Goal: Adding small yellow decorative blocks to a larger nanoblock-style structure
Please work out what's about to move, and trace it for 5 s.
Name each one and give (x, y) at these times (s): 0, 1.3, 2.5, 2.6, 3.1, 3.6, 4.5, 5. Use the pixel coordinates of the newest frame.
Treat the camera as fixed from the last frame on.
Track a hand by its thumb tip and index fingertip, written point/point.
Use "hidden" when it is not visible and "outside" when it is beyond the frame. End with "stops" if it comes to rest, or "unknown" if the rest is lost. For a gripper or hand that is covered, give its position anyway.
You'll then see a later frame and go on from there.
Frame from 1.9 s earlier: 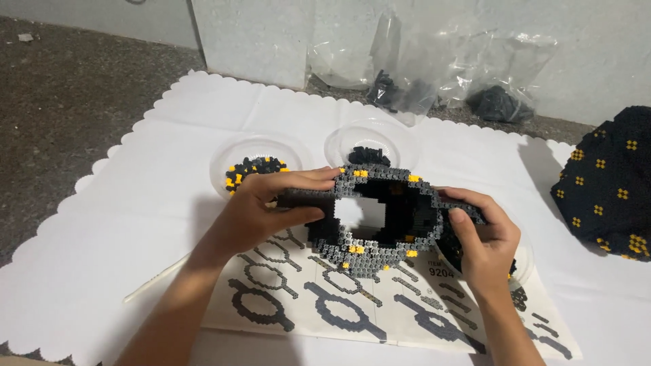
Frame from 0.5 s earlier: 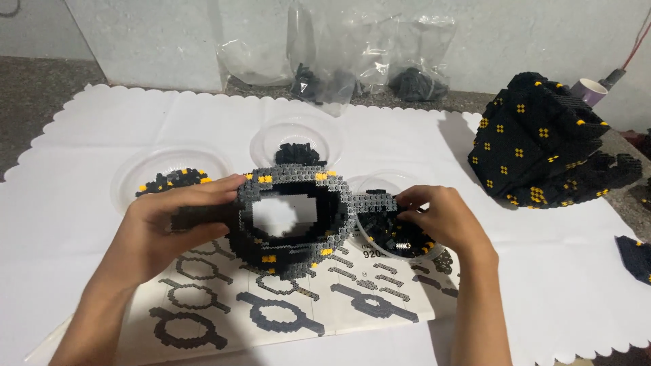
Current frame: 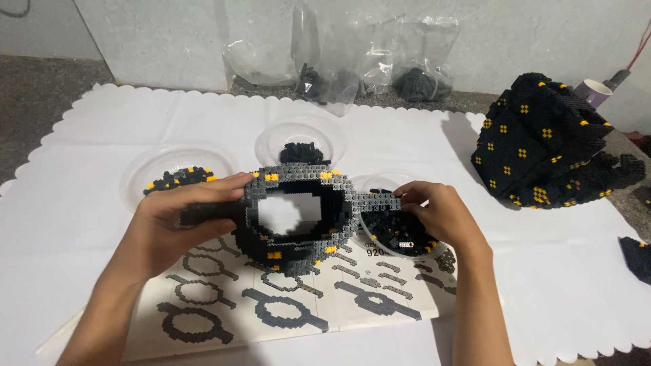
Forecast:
black and yellow ring-shaped block structure: (295, 218) (297, 218) (287, 220) (284, 219) (287, 215) (288, 212) (291, 200) (291, 207)
left hand: (232, 229)/(240, 199) (232, 229)/(241, 200) (235, 219)/(241, 198) (234, 219)/(241, 199) (233, 210)/(239, 176) (235, 207)/(230, 169) (293, 239)/(291, 235) (277, 230)/(276, 235)
right hand: (414, 210)/(394, 200) (397, 216)/(393, 195) (314, 219)/(311, 207) (301, 223)/(294, 211) (312, 219)/(310, 208) (306, 226)/(304, 219) (300, 230)/(301, 209) (380, 149)/(371, 145)

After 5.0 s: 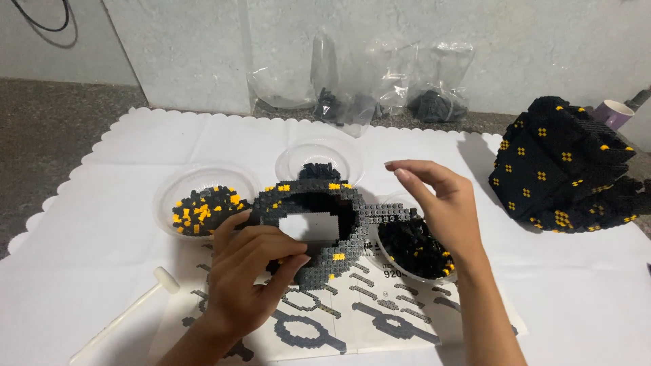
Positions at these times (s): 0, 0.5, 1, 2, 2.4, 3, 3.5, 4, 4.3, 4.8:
left hand: (301, 251)/(299, 256) (305, 257)/(305, 260) (301, 253)/(300, 256) (299, 255)/(298, 251) (288, 253)/(288, 245) (283, 258)/(285, 257) (286, 258)/(287, 260) (286, 257)/(287, 261) (285, 258)/(286, 262) (285, 259)/(282, 267)
right hand: (398, 173)/(390, 170) (400, 232)/(391, 221) (401, 226)/(402, 227) (360, 257)/(354, 225) (313, 271)/(310, 221) (315, 271)/(310, 230) stops

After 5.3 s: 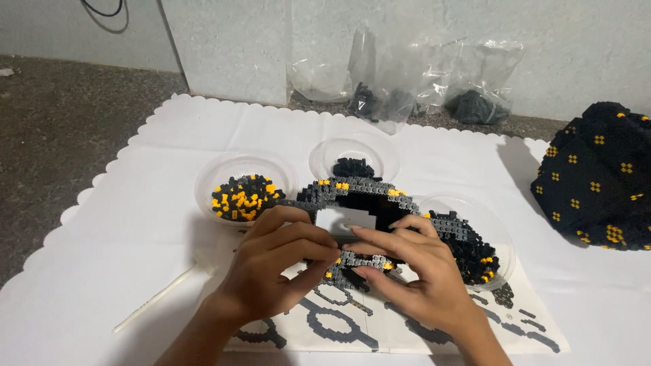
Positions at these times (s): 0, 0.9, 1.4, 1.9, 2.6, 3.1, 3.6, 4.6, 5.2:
small white plastic mallet: (161, 293) (161, 293) (168, 284) (297, 246) (323, 234) (323, 230) (330, 235) (321, 230) (215, 183)
left hand: (333, 253)/(330, 260) (329, 263)/(342, 254) (162, 295)/(167, 281) (279, 259)/(298, 233) (278, 255)/(321, 223) (285, 254)/(319, 219) (297, 262)/(327, 226) (277, 257)/(314, 226) (204, 206)/(210, 170)
right hand: (359, 269)/(355, 228) (358, 271)/(351, 227) (355, 271)/(351, 221) (360, 252)/(338, 196) (360, 250)/(333, 195) (361, 250)/(335, 198) (361, 256)/(337, 194) (362, 250)/(337, 199) (360, 256)/(340, 198)

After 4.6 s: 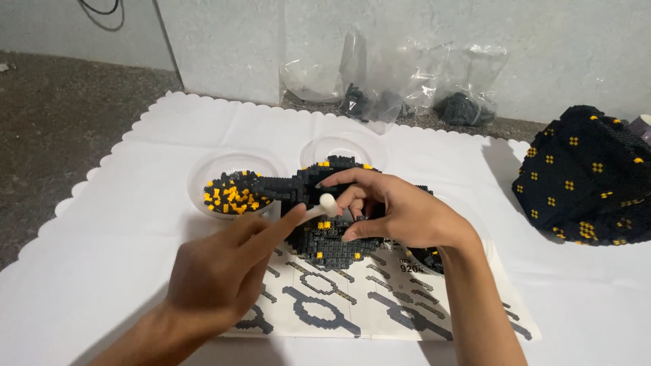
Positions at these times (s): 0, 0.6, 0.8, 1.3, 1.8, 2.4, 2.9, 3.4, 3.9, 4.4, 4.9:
small white plastic mallet: (304, 216) (206, 172) (193, 175) (211, 228) (259, 174) (243, 170) (349, 226) (302, 219) (201, 226) (174, 248) (153, 265)
left hand: (263, 241)/(297, 211) (195, 191)/(202, 160) (199, 183)/(210, 175) (217, 227)/(216, 232) (303, 198)/(280, 174) (257, 188)/(250, 158) (333, 238)/(346, 218) (281, 235)/(296, 212) (204, 224)/(213, 208) (235, 186)/(239, 165) (288, 218)/(290, 176)
right hand: (343, 236)/(321, 189) (340, 241)/(324, 188) (344, 238)/(328, 191) (341, 234)/(329, 191) (339, 248)/(344, 183) (406, 190)/(398, 184) stops

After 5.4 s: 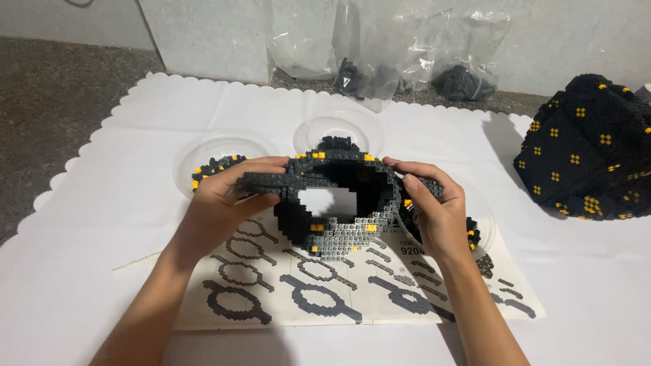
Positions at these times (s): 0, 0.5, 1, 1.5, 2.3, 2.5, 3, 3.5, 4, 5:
tiny black block: hidden hidden hidden hidden hidden hidden hidden hidden (402, 162) (321, 215)
left hand: (275, 203)/(283, 173) (275, 203)/(283, 175) (279, 205)/(287, 177) (278, 209)/(286, 180) (276, 210)/(280, 183) (276, 208)/(280, 179) (275, 210)/(279, 180) (276, 214)/(280, 183) (273, 217)/(280, 192) (301, 239)/(301, 208)
right hand: (405, 178)/(397, 166) (406, 176)/(397, 163) (428, 202)/(435, 190) (381, 156)/(376, 138) (388, 188)/(370, 178) (388, 168)/(375, 163) (402, 173)/(382, 167) (423, 133)/(416, 126) (406, 167)/(406, 152) (332, 220)/(330, 182)

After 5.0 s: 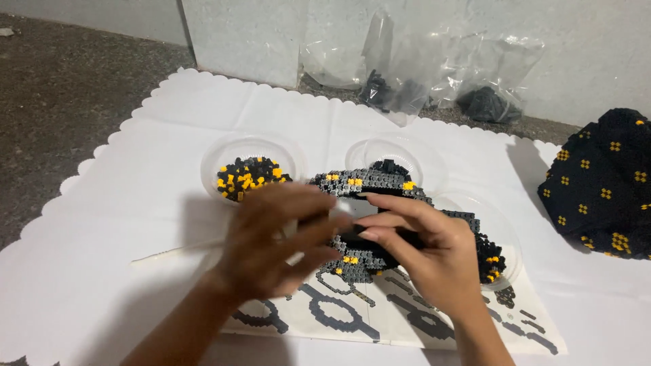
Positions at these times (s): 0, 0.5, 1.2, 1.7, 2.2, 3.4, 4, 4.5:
tiny black block: (359, 229) (348, 242) (350, 247) (349, 250) hidden hidden hidden hidden
left hand: (341, 253)/(345, 221) (343, 240)/(344, 241) (343, 249)/(336, 258) (344, 246)/(338, 258) (339, 248)/(336, 258) (338, 247)/(343, 253) (340, 247)/(350, 245) (337, 259)/(344, 257)
right hand: (369, 235)/(371, 197) (349, 276)/(359, 189) (347, 273)/(352, 206) (345, 276)/(348, 205) (344, 274)/(349, 208) (344, 273)/(348, 206) (342, 272)/(347, 207) (341, 276)/(345, 211)

